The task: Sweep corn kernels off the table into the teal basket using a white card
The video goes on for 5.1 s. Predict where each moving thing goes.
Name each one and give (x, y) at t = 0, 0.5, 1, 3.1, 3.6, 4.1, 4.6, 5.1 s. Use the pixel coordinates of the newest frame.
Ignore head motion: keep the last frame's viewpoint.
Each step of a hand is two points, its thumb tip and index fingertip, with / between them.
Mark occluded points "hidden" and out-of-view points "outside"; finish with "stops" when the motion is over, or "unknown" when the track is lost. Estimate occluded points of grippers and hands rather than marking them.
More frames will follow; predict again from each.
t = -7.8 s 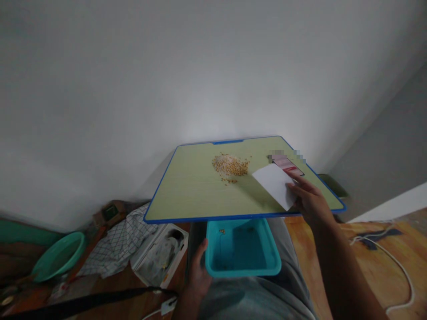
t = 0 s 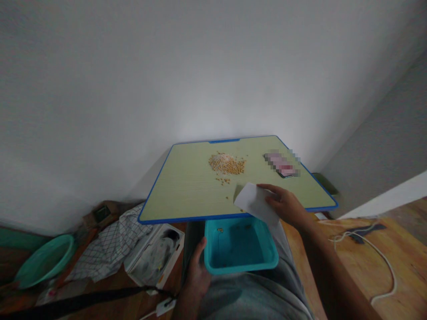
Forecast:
white card: (256, 202) (257, 208) (258, 199) (255, 182) (252, 175) (254, 174) (248, 177) (240, 170)
right hand: (266, 198)/(256, 186) (266, 200)/(252, 191) (271, 194)/(261, 183) (261, 186)/(262, 172) (262, 177)/(263, 169) (262, 175)/(266, 168) (259, 177)/(261, 171) (250, 168)/(252, 162)

